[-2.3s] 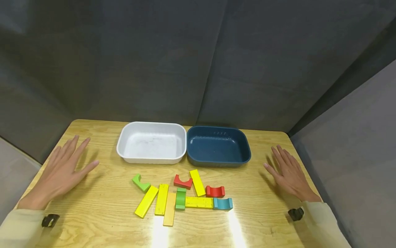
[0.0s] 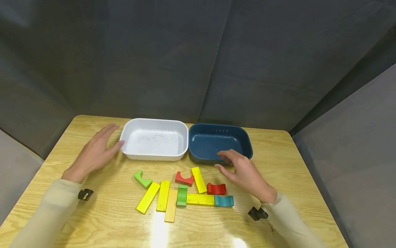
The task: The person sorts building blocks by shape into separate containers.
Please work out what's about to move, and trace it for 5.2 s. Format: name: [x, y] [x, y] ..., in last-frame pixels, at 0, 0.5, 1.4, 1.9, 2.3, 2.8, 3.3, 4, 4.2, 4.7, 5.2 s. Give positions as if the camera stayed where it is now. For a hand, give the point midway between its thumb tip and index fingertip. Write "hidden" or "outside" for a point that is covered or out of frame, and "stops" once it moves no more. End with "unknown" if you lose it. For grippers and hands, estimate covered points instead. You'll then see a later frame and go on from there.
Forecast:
short yellow rectangular block: [199, 180] [199, 180] [199, 180] [199, 179] [198, 179] [198, 178] [197, 178] [196, 176] [197, 175] [197, 173] [194, 167]
right hand: [221, 161] [208, 170] [201, 176] [201, 175] [201, 175] [201, 176] [202, 176] [203, 175] [203, 175] [203, 172] [199, 166]

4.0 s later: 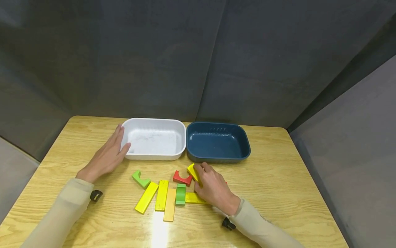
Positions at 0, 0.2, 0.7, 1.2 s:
short yellow rectangular block: [195, 175] [195, 174] [195, 172] [192, 166]
right hand: [201, 173] [202, 173] [201, 171] [198, 165]

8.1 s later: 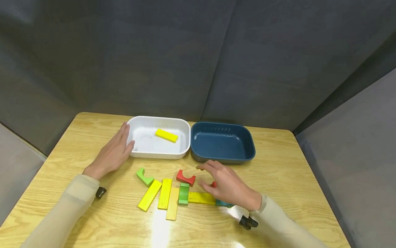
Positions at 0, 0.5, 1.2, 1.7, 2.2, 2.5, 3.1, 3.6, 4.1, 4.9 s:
speckled yellow rectangular block: [202, 198] [202, 198] [202, 198] [202, 198] [202, 198] [202, 198] [202, 198] [202, 198] [203, 196] [204, 190]
right hand: [204, 175] [202, 186] [202, 195] [199, 196] [199, 196] [199, 196] [199, 196] [199, 195] [200, 193] [202, 188]

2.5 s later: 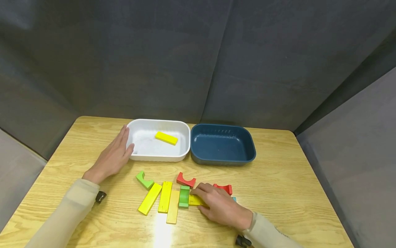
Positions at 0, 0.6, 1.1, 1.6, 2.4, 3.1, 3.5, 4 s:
speckled yellow rectangular block: [202, 200] [203, 201] [202, 200] [203, 199] [204, 193] [200, 178] [196, 167] [186, 154]
right hand: [199, 198] [200, 198] [200, 197] [200, 196] [202, 191] [199, 177] [194, 167] [186, 154]

